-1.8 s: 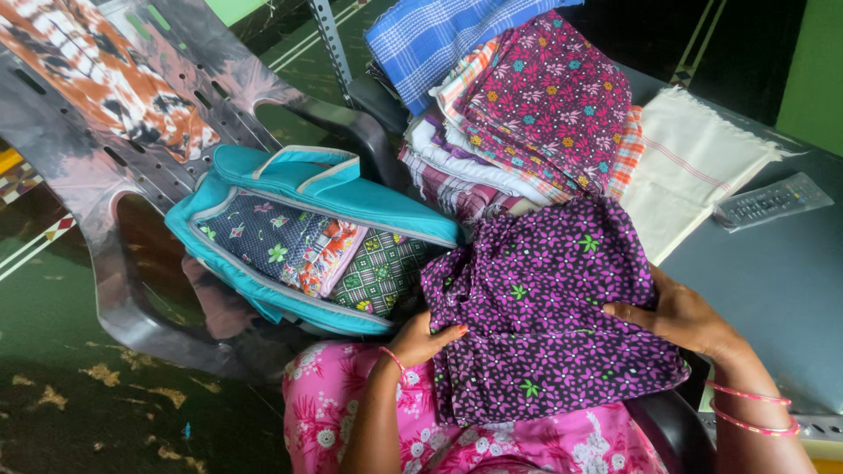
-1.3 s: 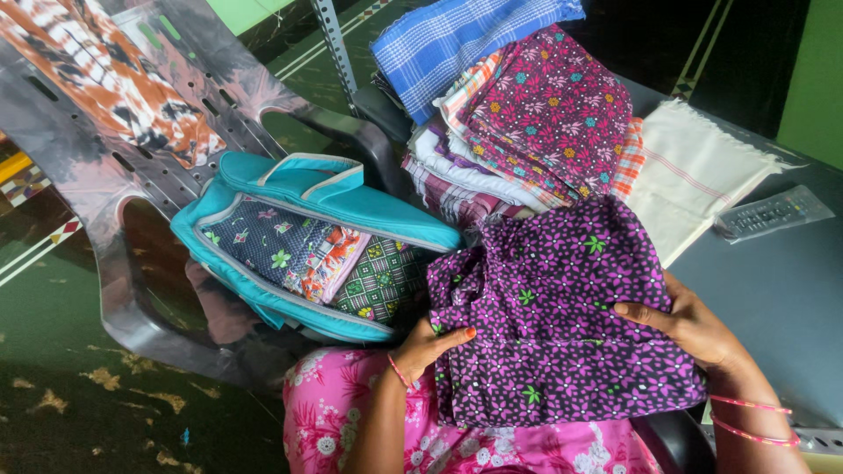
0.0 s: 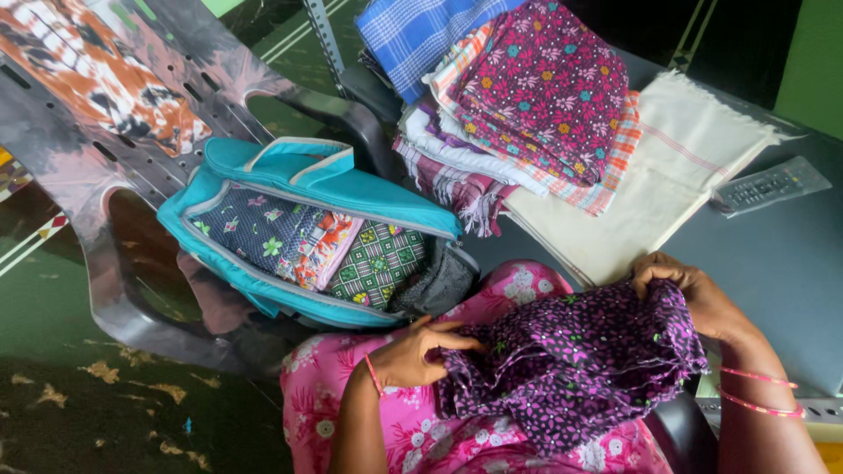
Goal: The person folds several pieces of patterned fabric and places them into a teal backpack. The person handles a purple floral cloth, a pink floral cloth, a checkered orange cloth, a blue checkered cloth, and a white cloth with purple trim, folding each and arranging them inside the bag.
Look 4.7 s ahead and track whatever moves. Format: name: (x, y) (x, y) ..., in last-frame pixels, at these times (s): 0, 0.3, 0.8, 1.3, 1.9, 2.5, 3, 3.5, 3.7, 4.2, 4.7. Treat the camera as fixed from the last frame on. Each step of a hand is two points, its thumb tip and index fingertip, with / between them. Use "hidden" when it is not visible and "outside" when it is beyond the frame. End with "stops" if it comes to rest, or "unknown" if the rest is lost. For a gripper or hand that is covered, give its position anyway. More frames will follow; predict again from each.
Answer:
purple floral cloth with green flowers: (573, 362) (581, 360) (587, 356) (578, 364) (589, 344) (539, 310) (490, 292) (507, 301) (514, 323) (439, 326) (368, 302)
left hand: (447, 367)/(479, 355) (504, 358)/(509, 349) (551, 392)/(570, 347) (549, 399)/(552, 320) (516, 395)/(511, 329) (491, 349)/(492, 316) (461, 314)/(454, 288) (438, 304)/(437, 274) (393, 298)/(387, 277) (381, 323)/(382, 318) (394, 329)/(386, 309)
right hand: (636, 301)/(646, 301) (636, 294)/(637, 294) (641, 310)/(632, 269) (636, 334)/(654, 266) (664, 300)/(668, 228) (609, 166)/(553, 174) (557, 279)/(499, 269) (519, 285)/(516, 258) (522, 302)/(517, 275) (433, 292)/(425, 305) (391, 255)/(398, 240)

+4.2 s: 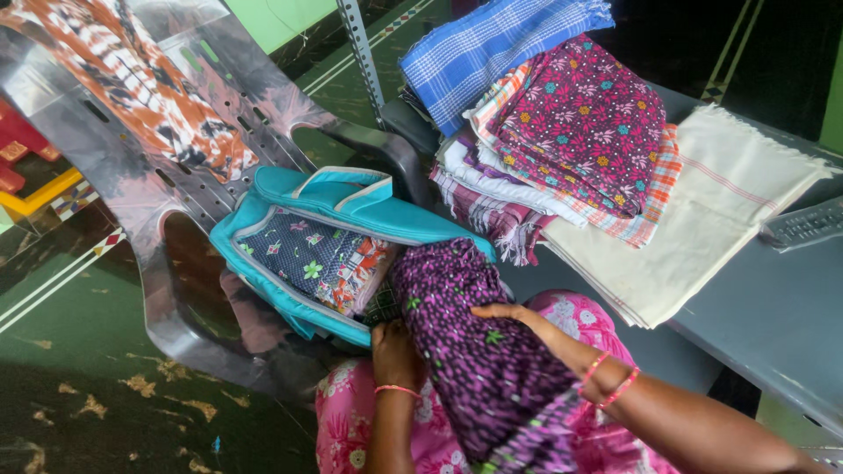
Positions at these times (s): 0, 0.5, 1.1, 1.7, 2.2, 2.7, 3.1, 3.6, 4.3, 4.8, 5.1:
purple floral cloth with green flowers: (477, 345) (408, 318) (406, 323) (401, 303) (400, 304) (400, 290) (406, 283) (414, 289) (402, 302) (408, 314) (408, 314)
left hand: (416, 341)/(417, 336) (428, 348)/(421, 328) (444, 357)/(424, 314) (448, 381)/(423, 324) (448, 376)/(420, 330) (435, 373)/(429, 331) (417, 380)/(403, 359) (423, 378)/(408, 359) (419, 342)/(402, 364) (422, 346)/(405, 355) (421, 346)/(403, 355)
right hand: (472, 311)/(463, 324) (432, 274)/(438, 260) (428, 262)/(427, 258) (436, 242)/(438, 242) (447, 242)/(469, 231) (387, 367)/(371, 323) (399, 349)/(369, 336) (391, 346)/(394, 341) (400, 286)/(410, 237) (390, 260)/(409, 228) (394, 261)/(403, 224)

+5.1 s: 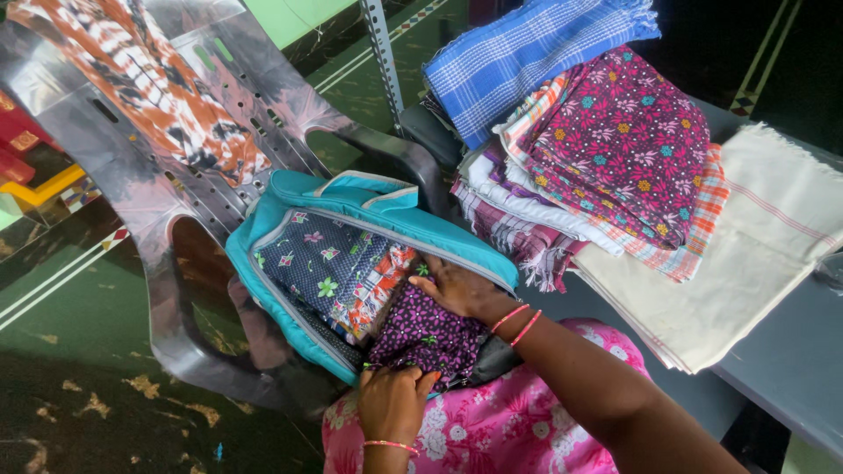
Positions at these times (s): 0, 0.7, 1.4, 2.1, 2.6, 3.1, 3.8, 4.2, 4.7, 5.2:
purple floral cloth with green flowers: (424, 336) (422, 334) (423, 313) (427, 313) (420, 316) (430, 309) (426, 309) (424, 311) (428, 306) (419, 310)
left hand: (436, 372)/(417, 380) (443, 387)/(417, 383) (434, 393)/(432, 402) (446, 392)/(440, 386) (447, 396)/(439, 388) (437, 316)/(408, 274) (445, 326)/(411, 273) (416, 354)/(374, 297) (424, 364)/(367, 298) (419, 367)/(364, 301)
right hand: (412, 280)/(423, 240) (415, 315)/(426, 267) (418, 380)/(404, 310) (436, 373)/(424, 363) (430, 377)/(430, 372) (440, 359)/(434, 356) (448, 311)/(453, 272) (449, 305)/(457, 260) (443, 349)/(450, 341) (429, 369)/(431, 360)

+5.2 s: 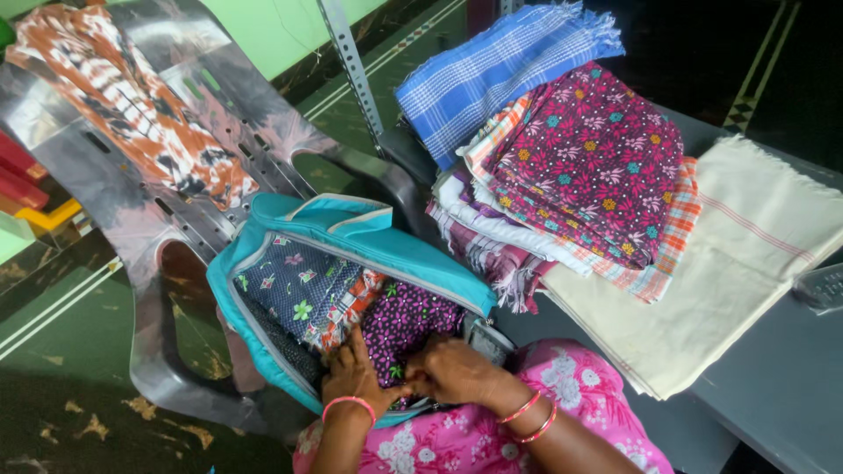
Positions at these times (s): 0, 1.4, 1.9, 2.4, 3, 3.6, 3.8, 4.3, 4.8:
purple floral cloth with green flowers: (406, 329) (408, 335) (392, 339) (380, 341) stops
left hand: (407, 387)/(350, 321) (402, 348)/(392, 305) (431, 325)/(420, 285) (431, 325)/(421, 285) (438, 332)/(421, 289) (443, 331)/(423, 291) (440, 327)/(429, 294) (435, 327)/(431, 299) (436, 329)/(431, 301)
right hand: (414, 391)/(416, 382) (419, 331)/(437, 282) (433, 329)/(442, 288) (437, 318)/(452, 280) (447, 347)/(441, 324) (540, 236)/(581, 174) (538, 221)/(563, 174) (567, 181)/(596, 191) (563, 181)/(576, 188)

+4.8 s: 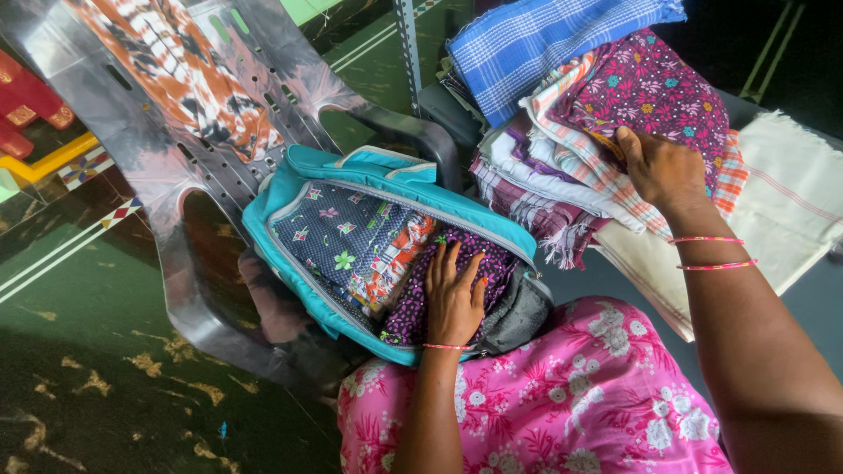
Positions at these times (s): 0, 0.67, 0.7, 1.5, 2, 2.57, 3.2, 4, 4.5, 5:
pink and maroon floral cloth: (648, 105) (648, 114) (648, 114) (660, 88) (775, 148) (651, 289) (623, 310) (627, 312) (622, 315) (609, 314)
left hand: (483, 280)/(479, 252) (484, 280)/(480, 252) (484, 280)/(480, 252) (484, 280)/(480, 252) (525, 290)/(527, 264) (504, 302)/(524, 287) (513, 299)/(518, 288) (501, 294)/(511, 289) (502, 297)/(511, 290) (527, 313)/(523, 299)
right hand: (621, 134)/(627, 146) (593, 169)/(620, 131) (594, 169)/(621, 132) (667, 126)/(679, 117) outside/(819, 129) (775, 238)/(756, 247) (693, 294)/(699, 265) (734, 276)/(731, 271) (726, 261)/(736, 260) (644, 291)/(668, 233)

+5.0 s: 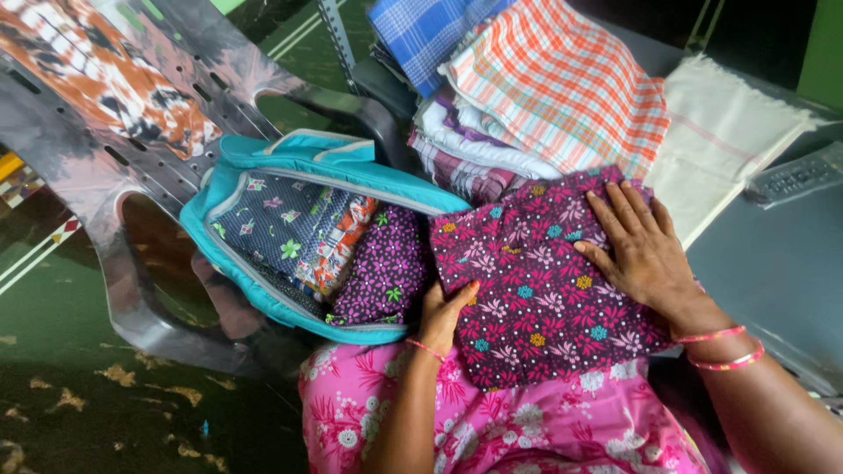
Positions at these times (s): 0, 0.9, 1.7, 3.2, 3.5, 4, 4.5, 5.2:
pink and maroon floral cloth: (551, 276) (583, 309) (466, 271) (328, 243) (328, 246) (343, 243) (313, 221) (314, 237)
left hand: (476, 285)/(472, 271) (492, 335)/(495, 308) (426, 297)/(414, 272) (277, 236)/(251, 250) (286, 239)/(260, 219) (288, 250)/(286, 253) (224, 217)/(225, 222) (252, 245)/(251, 239)
right hand: (577, 250)/(594, 192) (583, 261)/(582, 237) (497, 263)/(491, 253) (321, 189)/(313, 177) (298, 195)/(294, 174) (335, 197)/(334, 183) (330, 203)/(328, 190) (318, 192)/(315, 183)

